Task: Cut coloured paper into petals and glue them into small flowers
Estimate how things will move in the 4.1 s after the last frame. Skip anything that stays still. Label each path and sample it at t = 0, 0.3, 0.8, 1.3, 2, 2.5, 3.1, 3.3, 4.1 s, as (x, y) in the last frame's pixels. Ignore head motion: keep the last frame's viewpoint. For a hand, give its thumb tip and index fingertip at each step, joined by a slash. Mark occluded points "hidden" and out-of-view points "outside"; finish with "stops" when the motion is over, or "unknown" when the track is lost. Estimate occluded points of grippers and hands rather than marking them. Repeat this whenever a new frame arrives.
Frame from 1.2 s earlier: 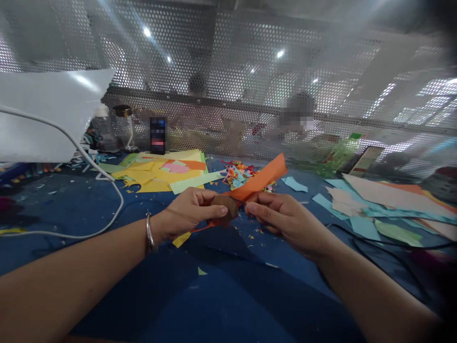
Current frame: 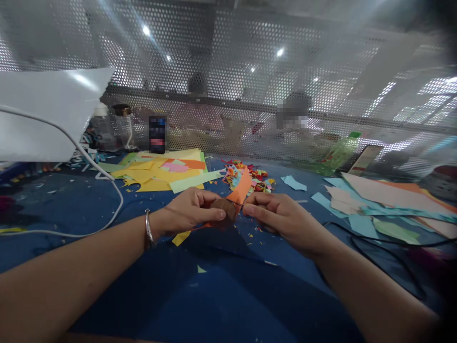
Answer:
small scissors: (244, 204) (244, 203) (243, 206) (249, 199) (250, 201) (259, 188) (254, 192) (252, 192) (251, 197)
large brown cardboard disc: (224, 212) (223, 212) (222, 214) (224, 210) (227, 214) (233, 202) (226, 200) (226, 197) (229, 204)
orange paper strip: (241, 188) (235, 191) (235, 201) (235, 201) hidden hidden hidden hidden hidden
orange paper circle cutout: (208, 225) (207, 225) (207, 227) (215, 215) (225, 199) (225, 197) (224, 210) stops
left hand: (233, 218)/(235, 218) (230, 219)/(231, 220) (229, 224)/(233, 224) (228, 220)/(227, 211) (239, 222)/(230, 202) (243, 211)/(241, 203) (235, 205)/(237, 200) (234, 200)/(237, 197) (239, 208)/(237, 202)
right hand: (242, 206)/(247, 220) (241, 207)/(249, 220) (240, 208)/(247, 222) (241, 202)/(247, 207) (235, 210)/(240, 205) (243, 199)/(251, 197) (241, 201)/(249, 198) (240, 199)/(246, 199) (239, 203)/(240, 199)

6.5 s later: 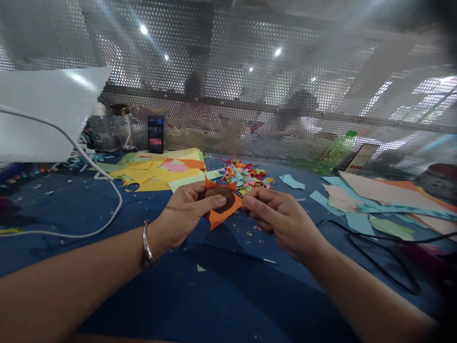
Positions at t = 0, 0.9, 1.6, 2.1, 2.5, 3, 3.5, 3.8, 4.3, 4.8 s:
small scissors: (244, 196) (243, 197) (242, 198) (242, 198) (242, 199) (243, 201) (242, 202) (242, 202) (241, 205) (240, 207)
large brown cardboard disc: (221, 198) (221, 200) (219, 200) (221, 201) (220, 202) (221, 204) (222, 206) (222, 207) (223, 210) (222, 213)
orange paper circle cutout: (221, 210) (219, 211) (220, 212) (221, 214) (220, 215) (221, 217) (219, 220) (217, 221) hidden hidden
left hand: (232, 200)/(233, 192) (230, 202)/(233, 196) (229, 206)/(230, 204) (229, 210)/(230, 205) (230, 207)/(226, 212) (230, 211)/(231, 210) (230, 214)/(228, 217) (231, 216)/(231, 218) (228, 219)/(227, 224) (225, 224)/(229, 225)
right hand: (243, 196)/(245, 212) (242, 198)/(248, 214) (243, 199)/(244, 211) (242, 201)/(244, 214) (242, 202)/(246, 216) (241, 203)/(248, 217) (240, 203)/(248, 219) (241, 204)/(248, 220) (240, 207)/(247, 222) (237, 209)/(243, 222)

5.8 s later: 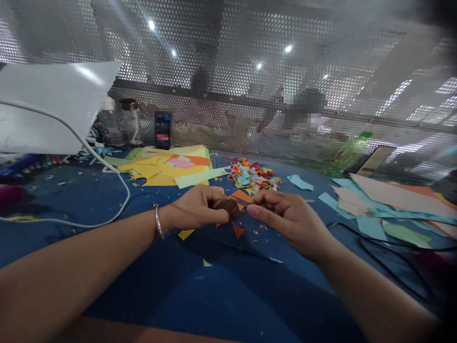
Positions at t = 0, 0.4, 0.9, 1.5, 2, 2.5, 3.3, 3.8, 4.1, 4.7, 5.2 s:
small scissors: (251, 203) (254, 198) (254, 199) (261, 201) (269, 187) (249, 222) (251, 220) (249, 219) (249, 218) (260, 194) (260, 195)
large brown cardboard disc: (226, 209) (231, 218) (228, 220) (219, 244) stops
orange paper strip: (241, 196) (241, 196) (241, 196) (229, 209) (221, 175) (197, 185) (193, 179) (193, 179) (194, 171) (180, 185) (180, 185)
orange paper circle cutout: hidden (234, 230) (225, 231) (207, 253) stops
light green paper strip: (201, 176) (201, 176) (201, 176) (201, 176) (201, 176) (201, 176) (201, 176) (208, 175) (205, 153) (206, 160) (227, 178)
left hand: (225, 219)/(228, 218) (237, 233)/(239, 222) (240, 208)/(234, 215) (225, 217)/(218, 207) (212, 183)/(207, 185) (202, 194)/(199, 191) (180, 177)/(181, 173) (183, 182)/(182, 181) (178, 168)/(178, 168) (193, 148)/(187, 153) (220, 161)/(209, 164)
right hand: (244, 206)/(251, 218) (249, 200)/(254, 210) (247, 201)/(253, 209) (245, 202)/(254, 208) (258, 189)/(261, 196) (242, 224)/(257, 231) (238, 220)/(251, 227) (236, 221)/(249, 229) (237, 219)/(248, 225) (250, 197)/(258, 197) (251, 199)/(256, 194)

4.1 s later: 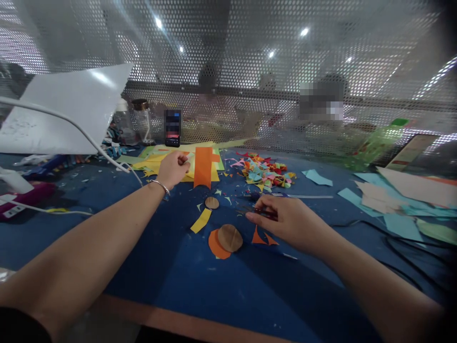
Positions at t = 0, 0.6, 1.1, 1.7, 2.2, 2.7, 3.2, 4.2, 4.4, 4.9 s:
small scissors: (261, 212) (272, 189) (272, 189) (275, 182) (277, 176) (279, 174) (281, 177) (261, 202) stops
orange paper strip: (204, 167) (191, 179) stops
light green paper strip: (215, 148) (217, 153) (238, 171) (248, 172) (254, 172) (257, 181) (247, 185) (234, 187) (236, 187) (238, 186)
small brown cardboard disc: (212, 203) (212, 203) (212, 203) (212, 203) (215, 195) (259, 206) (245, 193) (243, 197) stops
left hand: (188, 164)/(188, 164) (202, 144)/(196, 149) (230, 155)/(219, 159) (223, 178)/(220, 183) (218, 201)/(220, 195) (267, 210)/(256, 205) (253, 197)/(234, 171) (238, 187)/(235, 176) (238, 189)/(235, 175) (244, 195)/(233, 173)
right hand: (247, 214)/(260, 219) (261, 191)/(270, 191) (262, 193)/(267, 189) unknown

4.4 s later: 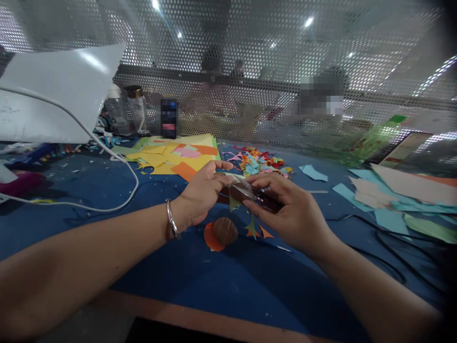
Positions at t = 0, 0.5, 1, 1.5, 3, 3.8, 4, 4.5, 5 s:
small scissors: (257, 195) (257, 196) (271, 179) (269, 176) (264, 181) (264, 182) (264, 182) (263, 183) (260, 183)
light green paper strip: (234, 179) (236, 178) (244, 174) (241, 174) (240, 167) (245, 166) (246, 166) stops
left hand: (236, 182)/(233, 168) (242, 188)/(231, 165) (253, 189)/(232, 157) (250, 190)/(244, 183) (253, 183)/(244, 175) (252, 183)/(239, 176) (251, 183)/(238, 176) (249, 183)/(238, 175) (247, 183)/(240, 178)
right hand: (249, 202)/(250, 195) (249, 202)/(250, 196) (253, 189)/(261, 187) (257, 184)/(261, 188) (263, 181)/(266, 202) (263, 181)/(270, 203) (263, 182)/(271, 204) (262, 182)/(269, 205) (259, 182)/(268, 205)

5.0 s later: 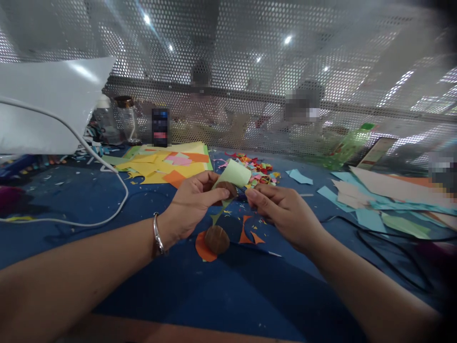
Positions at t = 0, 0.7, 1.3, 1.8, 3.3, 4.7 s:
light green paper strip: (236, 174) (238, 176) (243, 177) (242, 177) (250, 171) (222, 191)
small brown cardboard disc: (225, 191) (226, 192) (226, 193) (225, 193) (228, 194) (227, 201)
left hand: (235, 192)/(229, 187) (236, 192)/(230, 187) (236, 195)/(231, 191) (235, 196)/(230, 192) (238, 198)/(233, 194) (231, 207)/(227, 206)

